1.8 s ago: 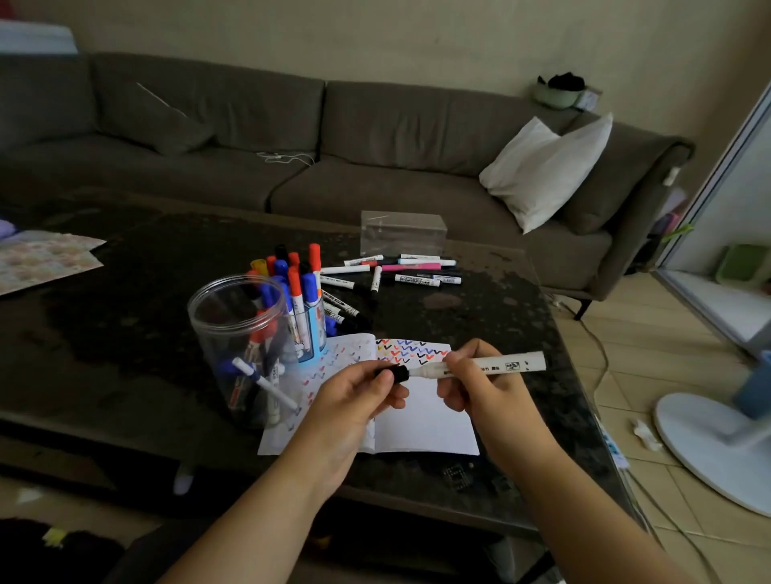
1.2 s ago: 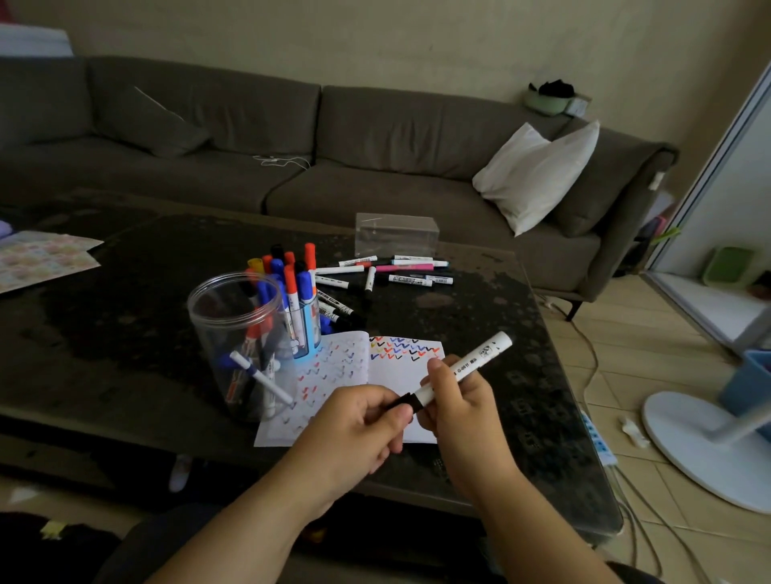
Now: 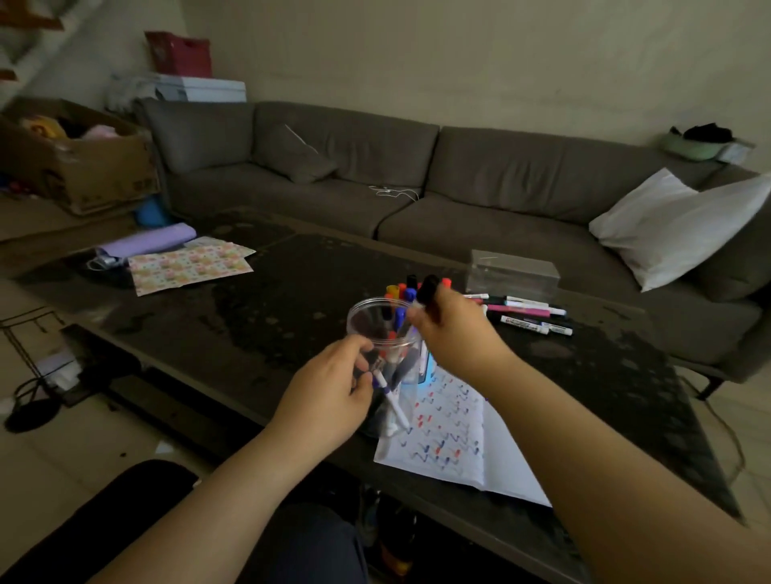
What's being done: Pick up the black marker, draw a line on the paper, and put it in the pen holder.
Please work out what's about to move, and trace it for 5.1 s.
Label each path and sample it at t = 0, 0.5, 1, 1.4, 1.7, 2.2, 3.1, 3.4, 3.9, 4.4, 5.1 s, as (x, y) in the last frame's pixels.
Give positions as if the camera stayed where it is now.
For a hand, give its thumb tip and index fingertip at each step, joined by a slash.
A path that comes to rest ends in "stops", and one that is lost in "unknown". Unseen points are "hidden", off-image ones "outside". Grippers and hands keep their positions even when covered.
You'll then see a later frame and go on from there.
white whiteboard marker with black cap: (520, 323) (520, 323) (520, 323) (520, 323) (514, 327) (555, 389) (570, 474) (592, 481) (602, 400) (592, 405) (597, 406)
left hand: (371, 369)/(377, 338) (455, 409)/(460, 393) (518, 378)/(518, 364) (510, 345)/(505, 330) (509, 348)/(502, 328) (513, 366)/(518, 368) (509, 389)/(527, 405) (512, 426)/(506, 416) (520, 434)/(511, 427) (515, 440)/(508, 433) (518, 432)/(509, 425)
right hand: (407, 307)/(411, 308) (497, 364)/(498, 357) (572, 382)/(579, 367) (530, 336)/(528, 317) (515, 332)/(517, 322) (538, 385)/(524, 378) (545, 474)/(534, 499) (565, 445)/(553, 426) (564, 390)/(553, 394) (551, 399)/(557, 410) (557, 400)/(561, 411)

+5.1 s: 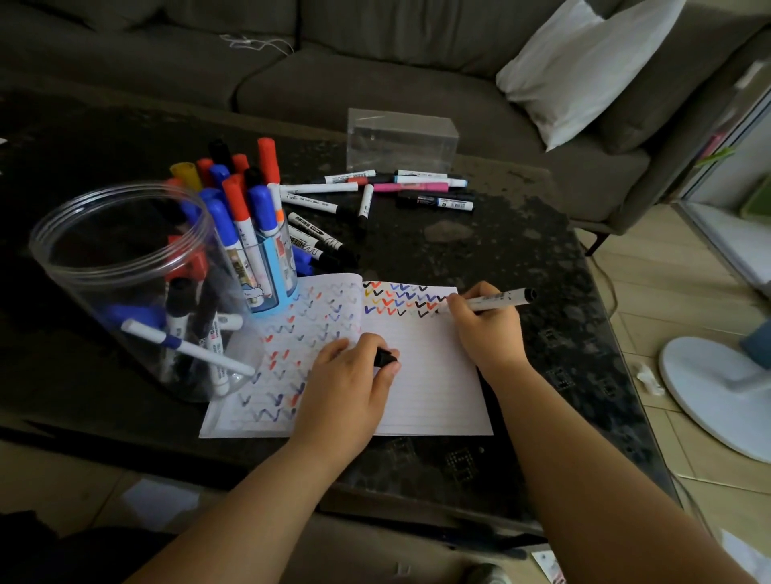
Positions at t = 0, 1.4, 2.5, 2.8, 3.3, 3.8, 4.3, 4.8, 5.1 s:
white whiteboard marker with black cap: (495, 300) (549, 411) outside outside hidden hidden hidden hidden hidden
left hand: (399, 352)/(390, 342) (424, 430)/(448, 417) outside unknown
right hand: (452, 295)/(457, 308) (487, 373)/(498, 414) outside outside (109, 409)/(91, 393) (467, 282)/(465, 269) (442, 210)/(442, 184) (427, 214)/(431, 206) (428, 244)/(418, 248)

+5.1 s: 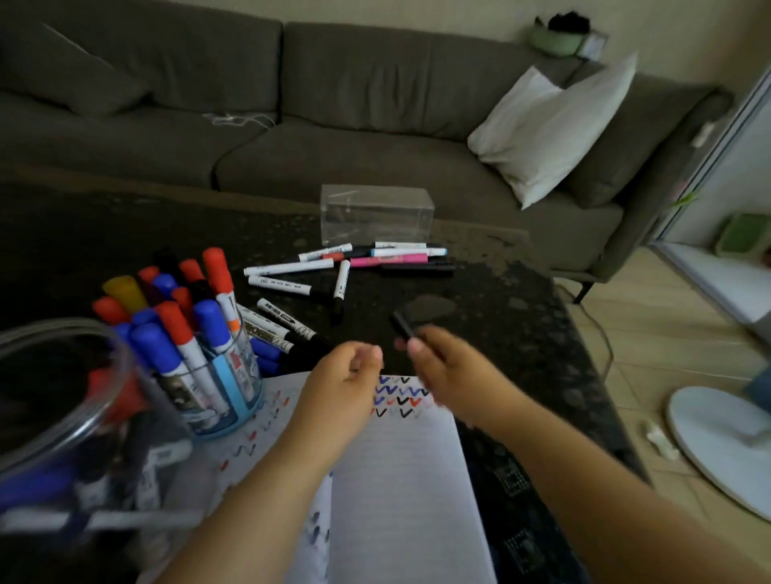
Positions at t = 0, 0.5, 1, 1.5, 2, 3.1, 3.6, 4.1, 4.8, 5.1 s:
black and white marker: (410, 332) hidden outside hidden outside (482, 424) (484, 422) (516, 421) hidden hidden
left hand: (380, 341)/(390, 343) (422, 537)/(492, 534) (421, 544)/(457, 563) outside (368, 507)/(364, 483) (392, 518)/(393, 493) (394, 525)/(396, 499) (400, 517)/(401, 481) outside outside
right hand: (406, 340)/(395, 343) (451, 569)/outside outside/(407, 542) outside outside/(431, 573) (430, 397)/(445, 413) (431, 396)/(445, 416) (449, 385)/(449, 393) outside outside

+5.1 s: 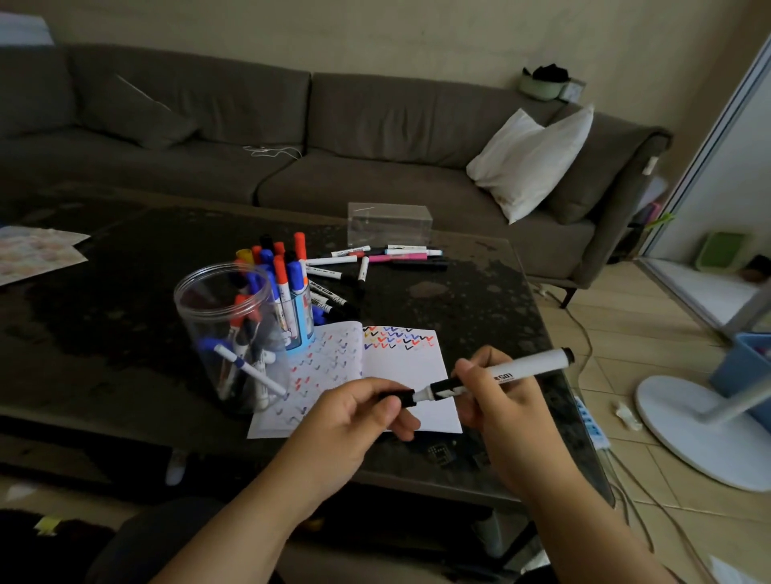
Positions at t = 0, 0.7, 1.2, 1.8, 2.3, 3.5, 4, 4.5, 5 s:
black and white marker: (488, 377) (440, 406) (91, 439) hidden hidden hidden hidden hidden hidden
all-black marker: (418, 266) (418, 266) (418, 266) (418, 266) (418, 266) (423, 267) (430, 343) (414, 423) (440, 429)
left hand: (399, 398)/(416, 391) (376, 412)/(385, 422) (16, 510)/(23, 471) outside (309, 383)/(306, 364) (403, 292)/(402, 278) (389, 320)/(401, 322) (401, 366)/(418, 373) (371, 339)/(374, 341)
right hand: (452, 361)/(464, 386) (408, 391)/(408, 408) (90, 429)/(65, 447) outside (366, 348)/(363, 340) (431, 273)/(435, 267) (426, 325)/(410, 327) (399, 381)/(381, 407) (431, 402)/(417, 420)

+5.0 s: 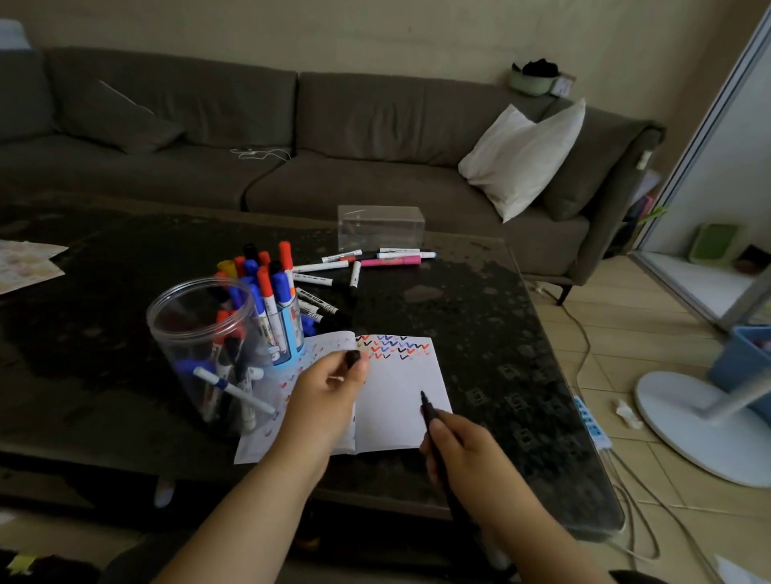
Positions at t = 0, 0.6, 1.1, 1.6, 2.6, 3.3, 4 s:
all-black marker: (438, 452) (464, 350) (450, 344) (452, 342) (477, 388) (450, 433) (317, 439)
left hand: (363, 355)/(366, 356) (401, 384)/(393, 369) (400, 404)/(393, 391) (399, 399)/(392, 386) (383, 400)/(390, 391) (383, 434)/(390, 468) (268, 453)/(274, 450)
right hand: (428, 420)/(414, 442) (438, 342)/(426, 351) (425, 344)/(429, 352) (430, 343)/(435, 354) (445, 372)/(448, 395) (418, 415)/(425, 439) (355, 412)/(339, 413)

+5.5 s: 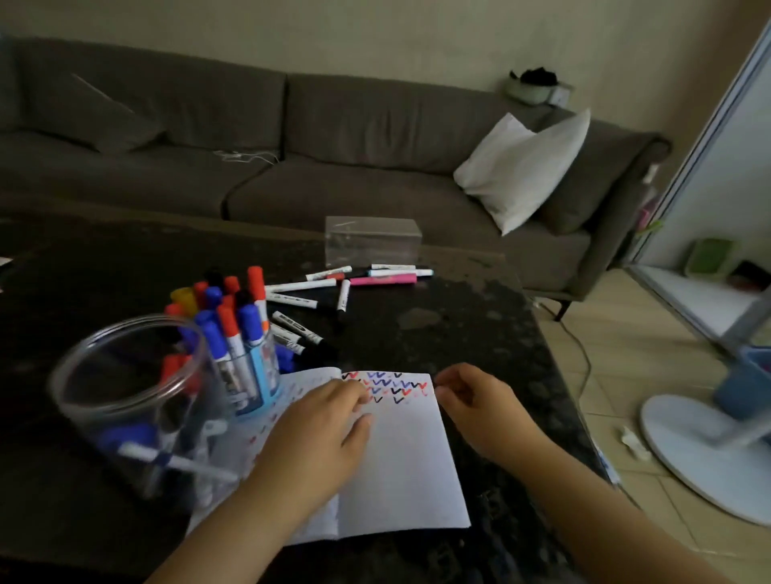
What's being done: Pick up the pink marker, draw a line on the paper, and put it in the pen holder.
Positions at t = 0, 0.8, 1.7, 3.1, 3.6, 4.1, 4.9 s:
pink marker: (383, 279) (380, 282) (419, 472) (488, 435) (460, 390) (459, 396) (524, 467)
left hand: (374, 402)/(378, 387) (377, 365)/(373, 346) (388, 400)/(406, 409) (406, 437)/(392, 420) (398, 462)/(385, 445) (399, 457)/(391, 436) (386, 472)/(392, 444)
right hand: (433, 385)/(432, 376) (401, 287)/(401, 271) (399, 416)/(374, 451) (442, 413)/(430, 410) (423, 386)/(434, 397) (420, 393)/(431, 403) (475, 420)/(472, 450)

